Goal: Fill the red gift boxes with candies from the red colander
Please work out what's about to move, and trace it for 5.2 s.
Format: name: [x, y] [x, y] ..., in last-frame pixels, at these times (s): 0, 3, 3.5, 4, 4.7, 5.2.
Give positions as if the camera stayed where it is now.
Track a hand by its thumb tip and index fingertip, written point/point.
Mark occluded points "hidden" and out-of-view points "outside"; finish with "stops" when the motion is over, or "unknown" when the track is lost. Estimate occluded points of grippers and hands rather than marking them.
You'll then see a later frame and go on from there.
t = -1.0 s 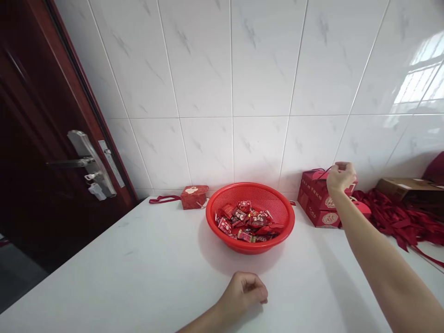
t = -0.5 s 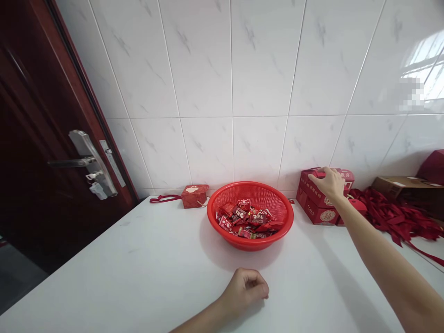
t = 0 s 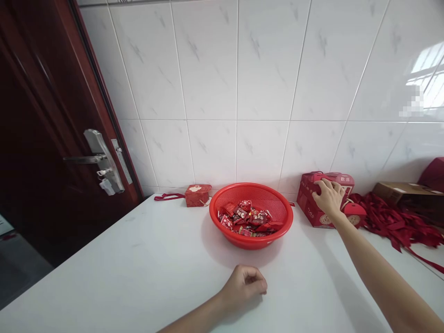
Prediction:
red floral paper gift bag with gold characters: hidden hidden [129, 253] [229, 276] [233, 291] [235, 288]

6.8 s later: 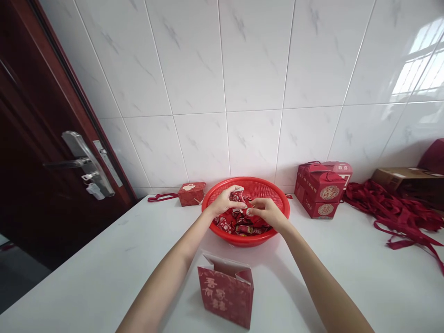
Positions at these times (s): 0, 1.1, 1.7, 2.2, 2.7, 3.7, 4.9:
handful of red wrapped candies: [250, 207] [257, 202] [260, 201] [264, 192] [265, 194] [260, 195] [261, 192]
left hand: [246, 206]/[244, 190] [231, 218]/[239, 218] [248, 188]/[245, 195] unknown
right hand: [248, 211]/[248, 209] [255, 200]/[258, 202] [256, 194]/[259, 200] [264, 188]/[266, 195] [263, 191]/[264, 190] [257, 192]/[259, 196] [261, 191]/[267, 198]

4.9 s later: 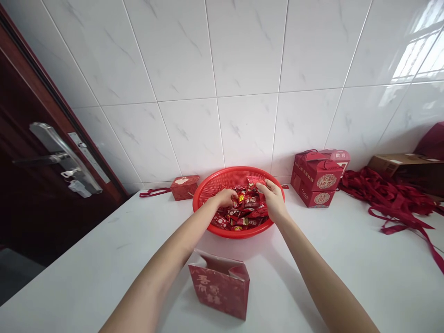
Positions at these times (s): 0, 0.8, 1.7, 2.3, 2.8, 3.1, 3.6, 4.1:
handful of red wrapped candies: [256, 184] [262, 189] [249, 220] [255, 214] [250, 233] [249, 234] [251, 231] [252, 230]
small red and gold wrapped candy: hidden [247, 184] [236, 195] [233, 202] [233, 204] [235, 205] [234, 202] [235, 199]
left hand: [230, 207]/[239, 202] [241, 183]/[243, 182] [227, 189]/[235, 191] [226, 190]/[222, 203] [228, 195]/[224, 210] [230, 196]/[226, 210] [224, 189]/[235, 187] [238, 198]/[242, 189]
right hand: [256, 182]/[262, 189] [257, 178]/[261, 186] [239, 204]/[252, 217] [245, 207]/[256, 215] [238, 222]/[252, 226] [237, 216]/[258, 224] [239, 213]/[260, 223] [239, 213]/[258, 222]

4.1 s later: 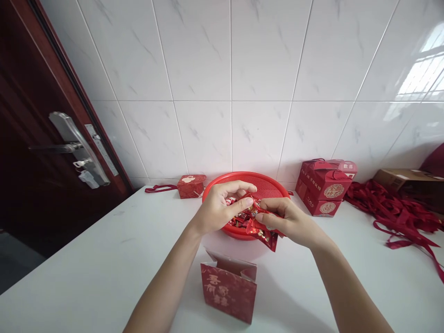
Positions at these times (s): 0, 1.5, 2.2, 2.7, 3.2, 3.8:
red floral paper gift bag with gold characters: [229, 289] hidden [245, 293] [243, 299] [245, 296] [245, 295]
handful of red wrapped candies: [266, 232] [247, 237] [251, 241] [250, 253] [250, 235] [241, 247]
small red and gold wrapped candy: [250, 201] hidden [220, 239] [218, 248] [217, 251] [216, 255]
right hand: [254, 215]/[272, 225] [245, 223]/[258, 238] [254, 240]/[266, 256] [252, 258]/[264, 276] [246, 224]/[265, 240] [245, 245]/[248, 261]

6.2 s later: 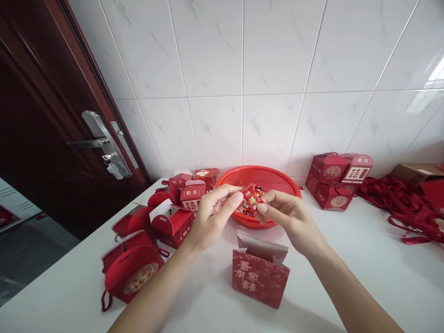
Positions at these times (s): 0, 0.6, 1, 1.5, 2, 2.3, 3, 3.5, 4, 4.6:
small red and gold wrapped candy: [250, 198] [250, 203] [250, 206] [251, 209] [254, 202] stops
left hand: [242, 192]/[246, 199] [245, 196]/[242, 211] [246, 197]/[245, 211] [253, 201]/[236, 221] [254, 205]/[259, 196] [255, 208]/[255, 194] [251, 203]/[250, 184] [247, 198]/[245, 184] [248, 199]/[246, 185] [248, 197]/[251, 192]
right hand: [258, 204]/[261, 213] [255, 212]/[256, 221] [253, 216]/[258, 224] [254, 214]/[258, 227] [257, 208]/[257, 202] [258, 208]/[257, 202] [257, 207]/[257, 203] [251, 212]/[256, 201] [258, 203]/[257, 214] [262, 205]/[263, 217]

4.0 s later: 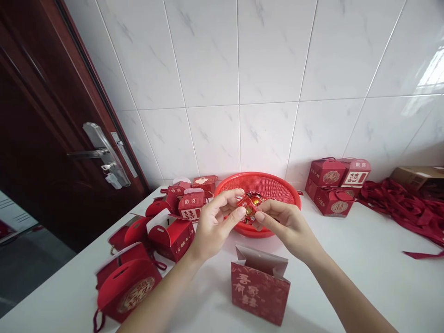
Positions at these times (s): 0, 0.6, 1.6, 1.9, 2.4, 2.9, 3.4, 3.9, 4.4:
red floral paper gift bag with gold characters: [259, 289] [259, 289] [259, 289] [259, 289] [261, 259] [262, 261] [268, 270] [273, 273] [267, 266]
small red and gold wrapped candy: [248, 206] [249, 209] [255, 214] [275, 214] [266, 216] [261, 228] hidden hidden hidden
left hand: [246, 208]/[244, 193] [246, 205]/[249, 200] [252, 209]/[257, 212] [252, 238]/[255, 241] [245, 243]/[265, 230] [248, 249]/[267, 227] [253, 274]/[283, 246] [257, 278]/[289, 258] [254, 238]/[273, 226]
right hand: [255, 211]/[255, 223] [260, 214]/[262, 226] [258, 221]/[261, 221] [272, 219]/[274, 216] [268, 221]/[266, 219] [268, 231]/[257, 232] [278, 233]/[271, 229] [297, 264]/[298, 270] [286, 247]/[285, 242]

